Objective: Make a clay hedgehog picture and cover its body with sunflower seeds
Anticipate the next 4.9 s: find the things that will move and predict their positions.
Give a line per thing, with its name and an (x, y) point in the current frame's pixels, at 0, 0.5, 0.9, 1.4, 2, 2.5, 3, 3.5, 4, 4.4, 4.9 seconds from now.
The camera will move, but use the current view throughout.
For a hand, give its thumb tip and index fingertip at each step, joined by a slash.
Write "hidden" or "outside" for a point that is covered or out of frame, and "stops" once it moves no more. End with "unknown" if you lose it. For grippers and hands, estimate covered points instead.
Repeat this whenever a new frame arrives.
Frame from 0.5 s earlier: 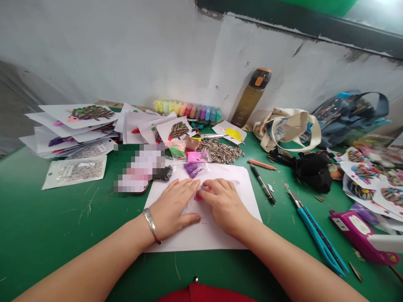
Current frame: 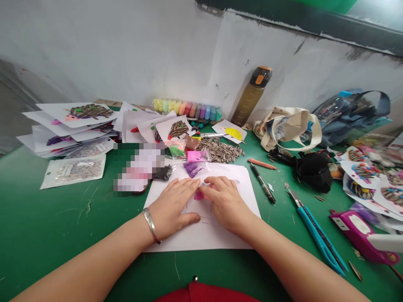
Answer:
left hand: (199, 216)/(203, 184) (198, 218)/(201, 191) stops
right hand: (214, 197)/(200, 194) (217, 195)/(203, 192) (221, 198)/(206, 196) (216, 206)/(203, 201) (212, 207)/(200, 200) (214, 205)/(201, 196) (217, 201)/(205, 195) (239, 208)/(219, 199) (230, 207)/(212, 197) (242, 210)/(221, 199) (239, 211)/(219, 202)

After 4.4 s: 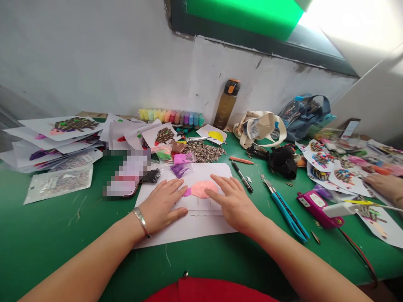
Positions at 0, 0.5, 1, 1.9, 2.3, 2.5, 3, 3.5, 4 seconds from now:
black clay in clear plastic bag: (150, 176) (150, 176) (150, 176) (150, 176) (150, 176) (150, 176) (154, 176) (153, 177) (149, 166)
right hand: (224, 201)/(206, 194) (222, 202)/(204, 196) (222, 189)/(206, 181) (225, 188)/(209, 178) (227, 187)/(211, 175) (227, 186)/(211, 175) (228, 177)/(219, 172) (223, 181)/(215, 179) (223, 181)/(214, 179)

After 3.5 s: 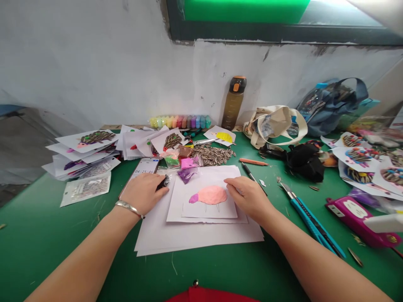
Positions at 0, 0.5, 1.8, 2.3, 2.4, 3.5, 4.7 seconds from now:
black clay in clear plastic bag: (162, 182) (155, 172) (180, 193) (181, 192) (182, 192) (185, 192) (187, 196)
left hand: (167, 186)/(165, 181) (156, 179)/(158, 170) (188, 185)/(188, 190) (189, 185)/(188, 191) (189, 185)/(188, 190) (192, 185)/(191, 192) (192, 185)/(191, 197)
right hand: (230, 186)/(223, 184) (229, 186)/(221, 183) (200, 188)/(202, 192) (200, 188)/(199, 187) (200, 190)/(199, 189) (198, 190)/(198, 191) (194, 191)/(188, 186)

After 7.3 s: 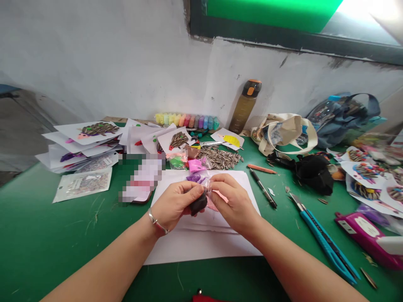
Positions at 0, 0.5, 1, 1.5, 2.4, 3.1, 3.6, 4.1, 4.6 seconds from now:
black clay in clear plastic bag: (198, 202) (198, 202) (197, 207) (195, 209) (193, 202) (191, 201) (192, 203) (193, 200) (190, 190)
left hand: (207, 186)/(205, 198) (209, 189)/(204, 198) (209, 193)/(204, 200) (208, 196)/(203, 203) (206, 188)/(203, 197) (204, 187)/(201, 195) (206, 189)/(203, 195) (205, 185)/(201, 192) (198, 177)/(195, 187)
right hand: (213, 191)/(206, 192) (211, 193)/(206, 194) (211, 195)/(204, 196) (210, 198)/(204, 200) (209, 193)/(200, 190) (208, 193)/(202, 192) (209, 196)/(201, 193) (211, 192)/(204, 193) (217, 178)/(215, 180)

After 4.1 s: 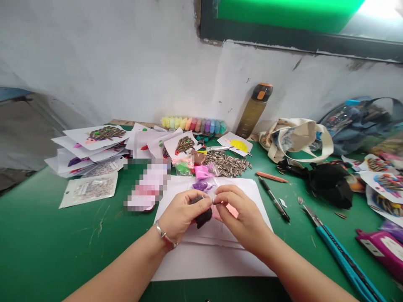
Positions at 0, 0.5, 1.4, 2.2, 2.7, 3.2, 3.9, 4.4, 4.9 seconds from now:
black clay in clear plastic bag: (203, 214) (201, 203) (195, 190) stops
tiny piece of black clay: hidden (224, 189) (225, 191) (219, 199) (215, 205) (215, 201) (214, 203) (214, 205) (214, 208)
left hand: (216, 198)/(211, 204) (208, 188)/(204, 198) (200, 192)/(199, 173) (216, 210)/(223, 213) (219, 203)/(218, 215) (218, 207)/(218, 205) (217, 205)/(215, 211) (217, 203)/(216, 211) (218, 206)/(213, 213)
right hand: (221, 204)/(215, 206) (228, 190)/(225, 191) (230, 189)/(228, 193) (216, 203)/(214, 217) (218, 205)/(212, 207) (220, 202)/(214, 205) (219, 205)/(215, 211) (219, 207)/(212, 210) (219, 209)/(213, 212)

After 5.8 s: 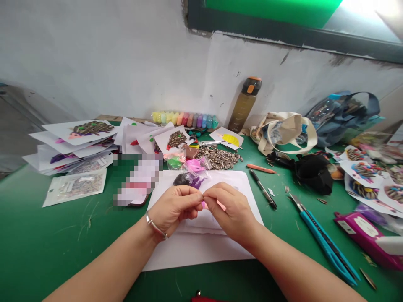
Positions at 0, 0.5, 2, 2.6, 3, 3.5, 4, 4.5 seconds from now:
left hand: (207, 195)/(202, 204) (197, 184)/(194, 190) (192, 182)/(191, 182) stops
right hand: (208, 198)/(202, 203) (212, 184)/(214, 195) (210, 193)/(205, 194) (207, 196)/(210, 207) (209, 197)/(201, 201) (205, 201)/(198, 207) (203, 203)/(198, 209) (203, 204)/(200, 210)

